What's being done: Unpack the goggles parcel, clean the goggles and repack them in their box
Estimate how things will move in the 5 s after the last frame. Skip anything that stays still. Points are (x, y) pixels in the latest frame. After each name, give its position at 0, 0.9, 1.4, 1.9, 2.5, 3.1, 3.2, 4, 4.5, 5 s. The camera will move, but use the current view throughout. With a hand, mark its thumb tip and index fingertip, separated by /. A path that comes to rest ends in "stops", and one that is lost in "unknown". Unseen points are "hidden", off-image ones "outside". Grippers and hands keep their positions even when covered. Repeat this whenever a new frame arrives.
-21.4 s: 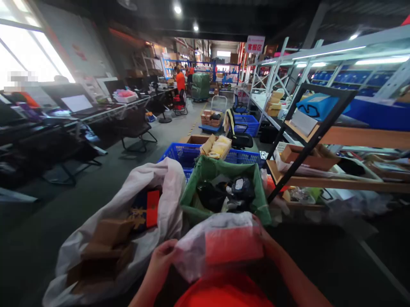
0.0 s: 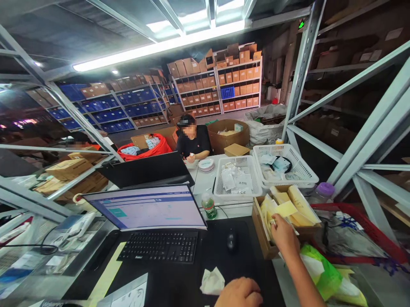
strip of white printed labels: hidden hidden (274, 223) (274, 224) (298, 220) (296, 224) (292, 228) (287, 231) (280, 222) (305, 217)
right hand: (276, 224)/(271, 219) (277, 225)/(271, 217) (276, 224)/(273, 220) (277, 223)/(275, 223) (313, 227)/(319, 229) (315, 234)/(320, 236) (309, 237)/(313, 237) (292, 233)/(293, 232) (281, 218)/(284, 220) (311, 227)/(322, 226)

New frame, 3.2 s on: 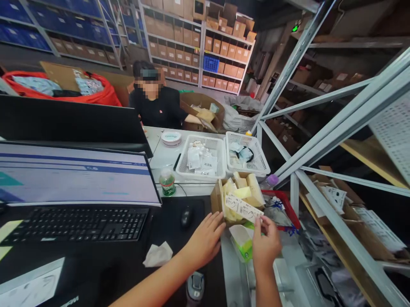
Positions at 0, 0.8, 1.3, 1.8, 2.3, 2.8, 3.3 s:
strip of white printed labels: (246, 210) (240, 212) (235, 204) (259, 202) (142, 287) outside outside
left hand: (216, 242)/(226, 225) (233, 228)/(233, 218) (230, 230)/(229, 222) (215, 260)/(222, 237) (128, 285)/(146, 281) outside outside
right hand: (258, 217)/(259, 217) (245, 214)/(244, 212) (238, 201)/(239, 202) (263, 210)/(269, 209) outside/(174, 280) outside outside

